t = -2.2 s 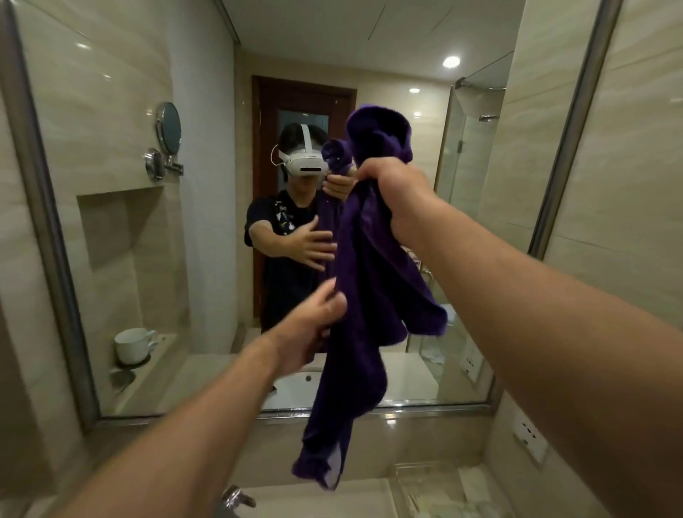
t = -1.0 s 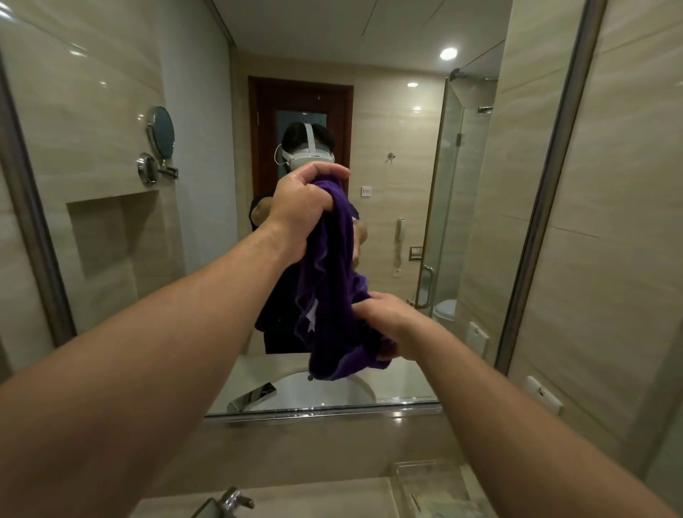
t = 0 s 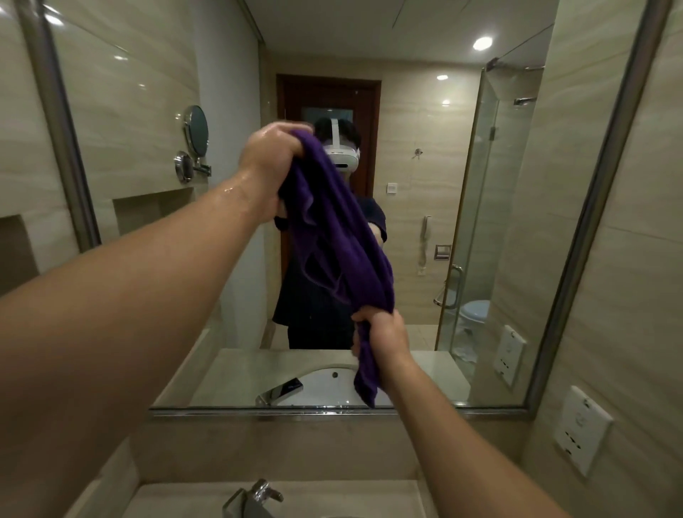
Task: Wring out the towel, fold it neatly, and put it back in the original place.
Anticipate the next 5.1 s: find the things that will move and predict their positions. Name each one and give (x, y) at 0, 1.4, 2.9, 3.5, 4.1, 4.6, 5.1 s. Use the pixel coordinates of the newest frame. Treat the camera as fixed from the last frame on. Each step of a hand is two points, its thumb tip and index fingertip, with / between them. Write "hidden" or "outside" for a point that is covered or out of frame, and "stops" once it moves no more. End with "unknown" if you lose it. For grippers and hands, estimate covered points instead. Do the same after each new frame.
purple towel: (344, 251) (342, 355) (366, 456) (368, 460) (388, 438) (373, 473) (366, 453)
left hand: (301, 156)/(312, 135) (362, 302)/(375, 304) (358, 436)/(354, 439) (351, 437)/(373, 438) (380, 408)/(381, 431) (383, 444)/(368, 458) (373, 418)/(360, 424)
right hand: (354, 322)/(357, 313) (329, 295)/(337, 283) (369, 429)/(347, 434) (376, 403)/(361, 403) (415, 387)/(402, 419) (379, 456)/(357, 452) (383, 408)/(378, 418)

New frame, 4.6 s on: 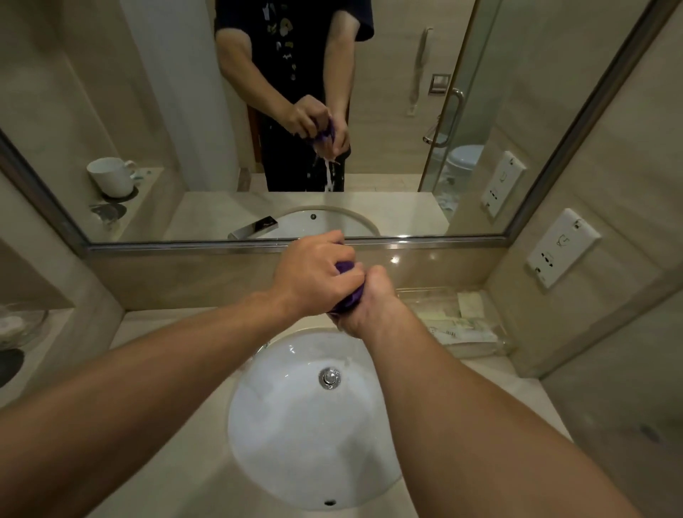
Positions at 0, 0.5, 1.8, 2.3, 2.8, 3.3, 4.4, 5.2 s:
purple towel: (349, 288) (341, 270) (344, 268) (343, 278) (356, 244) (355, 273) (332, 290) (304, 246)
left hand: (361, 260)/(344, 275) (350, 235)/(335, 244) (341, 233)/(324, 249) (322, 227)/(344, 246) (335, 193)/(385, 210) (358, 239)/(340, 257) (348, 249)/(331, 264) (307, 136)/(323, 162)
right hand: (355, 274)/(332, 271) (362, 227)/(356, 236) (343, 239)/(327, 238) (346, 225)/(355, 229) (363, 191)/(362, 187) (359, 259)/(338, 254) (346, 268)/(322, 264) (298, 212)/(307, 184)

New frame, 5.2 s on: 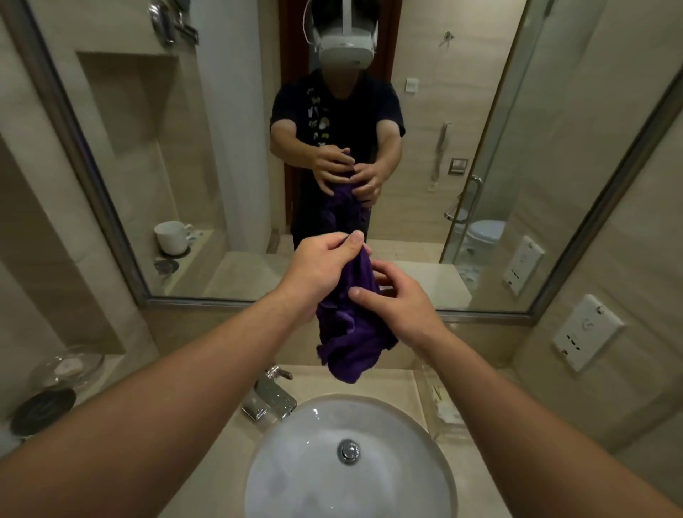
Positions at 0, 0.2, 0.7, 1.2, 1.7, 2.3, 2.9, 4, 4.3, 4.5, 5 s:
purple towel: (350, 318) (334, 284) (310, 262) (329, 239) (244, 307) outside hidden outside outside outside outside
left hand: (361, 231)/(372, 251) (337, 191)/(344, 214) (310, 234)/(305, 187) (244, 3)/(253, 8) unknown
right hand: (348, 289)/(355, 265) (361, 234)/(350, 240) (316, 90)/(308, 131) (346, 66)/(342, 111) (309, 168)/(305, 146) outside/(204, 25) (278, 121)/(269, 161) outside/(22, 74) outside (156, 90)/(177, 102) (328, 382)/(329, 369)

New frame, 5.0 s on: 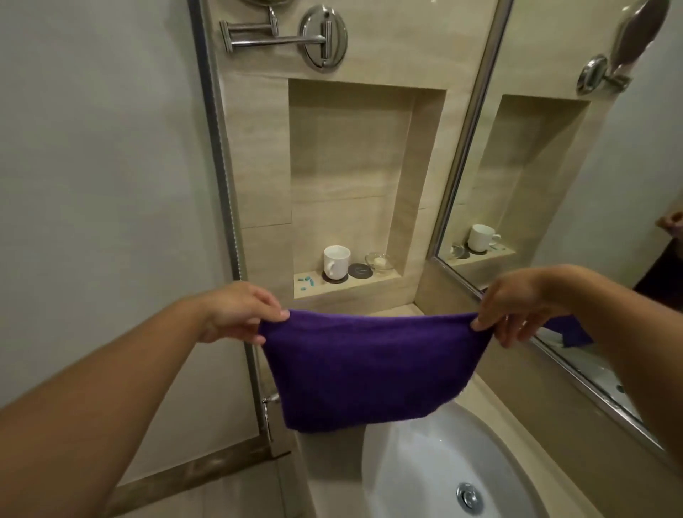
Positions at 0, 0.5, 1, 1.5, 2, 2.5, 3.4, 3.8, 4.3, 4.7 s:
purple towel: (368, 368) (353, 386) (340, 371) (336, 369) (337, 371) (339, 367) (337, 368) (337, 368) (334, 360) (335, 368)
left hand: (287, 323)/(280, 322) (285, 359)/(287, 359) (283, 347)/(287, 348) (288, 328)/(291, 327) (299, 336)/(301, 335) (314, 333)/(315, 333) (288, 337)/(294, 333) (286, 335)/(293, 332) (284, 319)/(289, 318) (278, 331)/(291, 333)
right hand: (477, 329)/(487, 331) (450, 344)/(447, 350) (405, 325)/(398, 329) (387, 314)/(385, 315) (372, 318)/(371, 320) (376, 326)/(373, 325) (371, 329)/(368, 327) (377, 331)/(370, 327) (387, 318)/(382, 318) (393, 320)/(391, 318)

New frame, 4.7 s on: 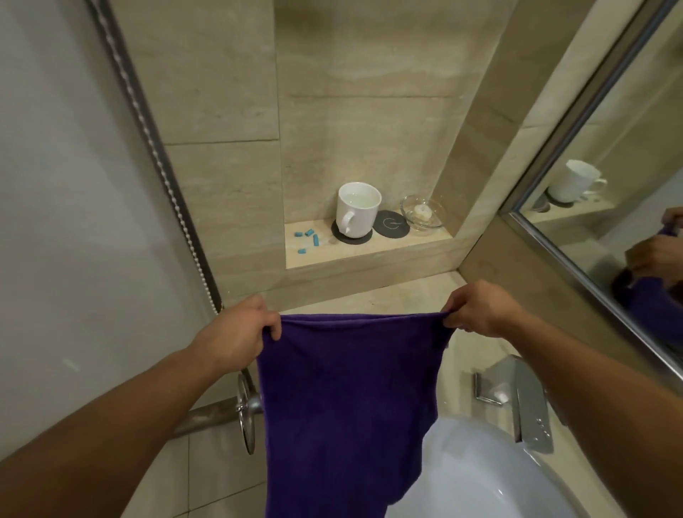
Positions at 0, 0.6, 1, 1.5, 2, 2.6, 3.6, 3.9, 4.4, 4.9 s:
purple towel: (347, 404) (373, 390) (413, 351) (393, 421) (415, 284) (396, 297) (360, 422) (365, 407) (362, 391) (363, 388)
left hand: (255, 332)/(277, 338) (281, 295)/(290, 265) (170, 172)/(157, 170) outside (267, 135)/(259, 110) (301, 263)/(305, 247) (273, 479)/(269, 471) (299, 418)/(294, 414) (314, 360)/(308, 357) (312, 344)/(311, 341)
right hand: (447, 324)/(445, 322) (529, 313)/(528, 312) outside outside outside/(665, 202) (552, 310)/(549, 303) (482, 463)/(471, 457) (464, 414)/(454, 413) (444, 369)/(434, 366) (442, 374)/(436, 373)

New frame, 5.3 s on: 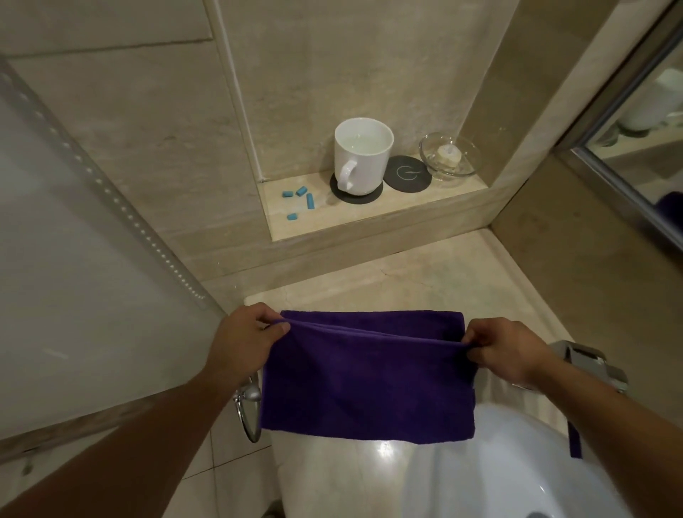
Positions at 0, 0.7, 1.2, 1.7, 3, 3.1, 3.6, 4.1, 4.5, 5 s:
purple towel: (369, 378) (367, 369) (367, 368) (367, 369) hidden hidden hidden (564, 151) (345, 247) (374, 242)
left hand: (285, 322)/(286, 324) (284, 316)/(288, 317) (285, 310)/(290, 312) (300, 320)/(299, 316) unknown
right hand: (474, 354)/(464, 352) (454, 317)/(447, 317) (456, 314)/(442, 304) (457, 324)/(447, 321) unknown

